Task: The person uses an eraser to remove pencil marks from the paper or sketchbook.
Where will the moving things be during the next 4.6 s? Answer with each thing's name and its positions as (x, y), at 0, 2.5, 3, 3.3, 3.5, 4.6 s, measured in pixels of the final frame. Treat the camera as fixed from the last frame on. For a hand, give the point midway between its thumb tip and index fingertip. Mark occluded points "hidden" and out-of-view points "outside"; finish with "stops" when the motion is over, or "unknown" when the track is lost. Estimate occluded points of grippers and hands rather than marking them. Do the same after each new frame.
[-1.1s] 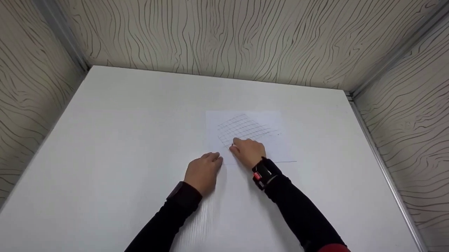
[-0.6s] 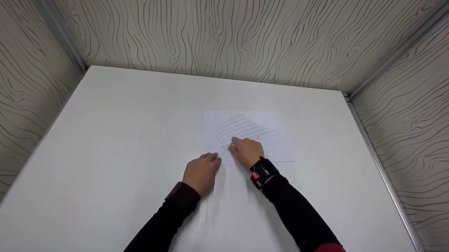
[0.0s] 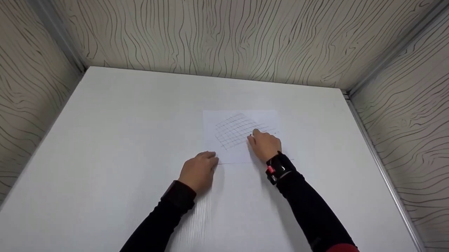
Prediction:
small white eraser: (251, 136) (227, 148) (225, 145) (233, 138) (223, 144) hidden
right hand: (256, 145) (235, 157) (234, 153) (238, 149) (232, 152) unknown

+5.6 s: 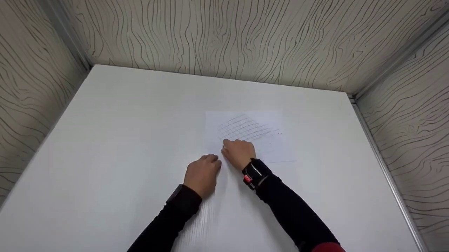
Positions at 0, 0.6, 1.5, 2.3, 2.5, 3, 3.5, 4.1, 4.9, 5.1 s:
small white eraser: hidden (228, 148) (243, 143) (237, 145) (246, 141) (252, 139) (255, 140) (260, 137) (256, 144) (252, 147)
white paper with pencil grid: (248, 136) (248, 136) (245, 141) (246, 141) (246, 140) (246, 141) (246, 140) (246, 140) (241, 146) (239, 146)
left hand: (222, 173) (221, 173) (231, 172) (233, 173) (232, 174) (232, 174) (232, 174) (231, 175) (242, 177) (243, 178)

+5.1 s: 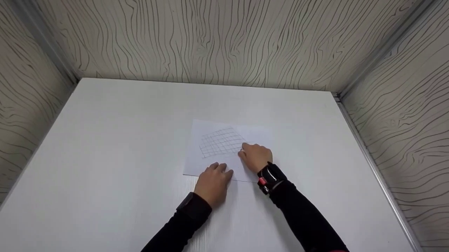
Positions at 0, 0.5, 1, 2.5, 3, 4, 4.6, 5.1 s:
small white eraser: (242, 150) (243, 149) (247, 149) hidden (262, 144) (266, 151) (247, 147) (243, 146)

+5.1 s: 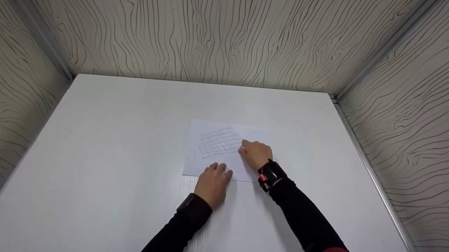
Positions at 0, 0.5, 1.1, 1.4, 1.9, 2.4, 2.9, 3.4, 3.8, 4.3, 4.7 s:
small white eraser: (242, 146) (239, 149) (240, 148) (246, 139) (251, 144) (251, 144) (256, 140) (240, 144) (236, 144) (246, 141) (255, 138)
left hand: (232, 182) (232, 182) (232, 181) (233, 182) (233, 182) (232, 183) (231, 179) (224, 178) stops
right hand: (250, 155) (248, 157) (246, 156) (252, 149) (259, 151) (260, 153) (262, 149) (246, 154) (244, 153) (250, 152) (256, 148)

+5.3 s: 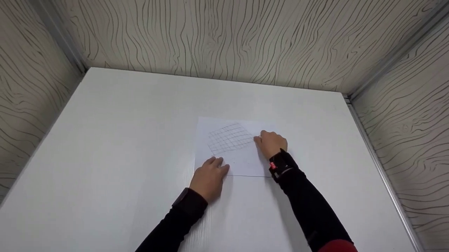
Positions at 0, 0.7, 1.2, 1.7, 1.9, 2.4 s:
small white eraser: (260, 137) (257, 135) (258, 134) (258, 136) (258, 136) (242, 145)
right hand: (261, 147) (259, 146) (262, 145) (262, 147) (263, 145) (247, 155)

